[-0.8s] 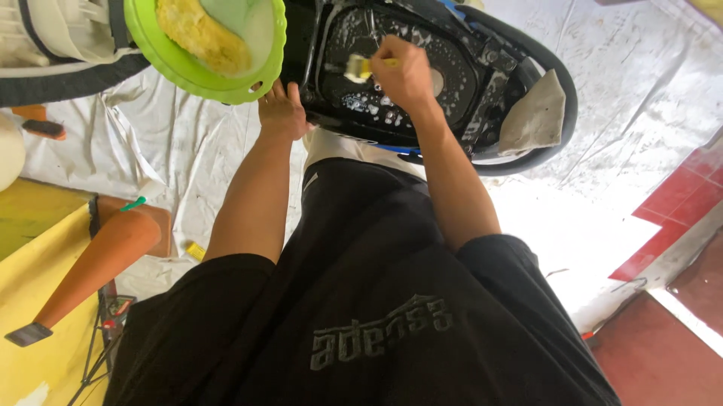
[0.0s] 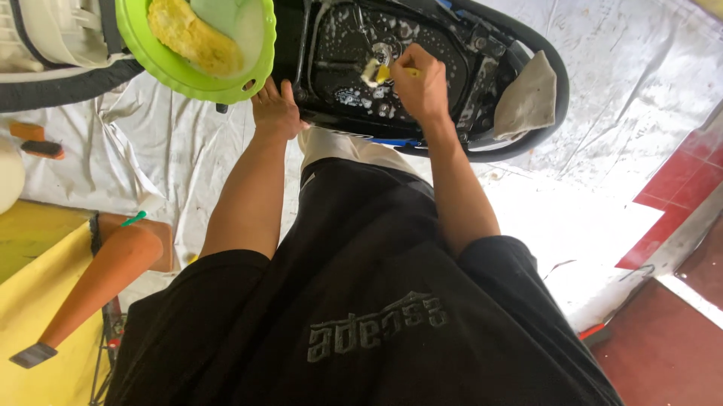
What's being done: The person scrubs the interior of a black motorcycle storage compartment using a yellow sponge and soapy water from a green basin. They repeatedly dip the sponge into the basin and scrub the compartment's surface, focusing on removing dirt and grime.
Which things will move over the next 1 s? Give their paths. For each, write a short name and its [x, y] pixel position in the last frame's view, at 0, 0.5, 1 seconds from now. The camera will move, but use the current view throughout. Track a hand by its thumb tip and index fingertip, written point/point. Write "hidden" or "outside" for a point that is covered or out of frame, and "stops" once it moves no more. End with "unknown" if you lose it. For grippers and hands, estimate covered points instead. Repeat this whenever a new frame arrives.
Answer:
small yellow-handled scrub brush: [383, 72] [382, 68] [337, 37]
left hand: [307, 127]/[281, 81] [301, 123]/[275, 76] [289, 122]/[265, 75]
right hand: [397, 67]/[395, 71] [400, 64]/[401, 64] [365, 52]/[363, 45]

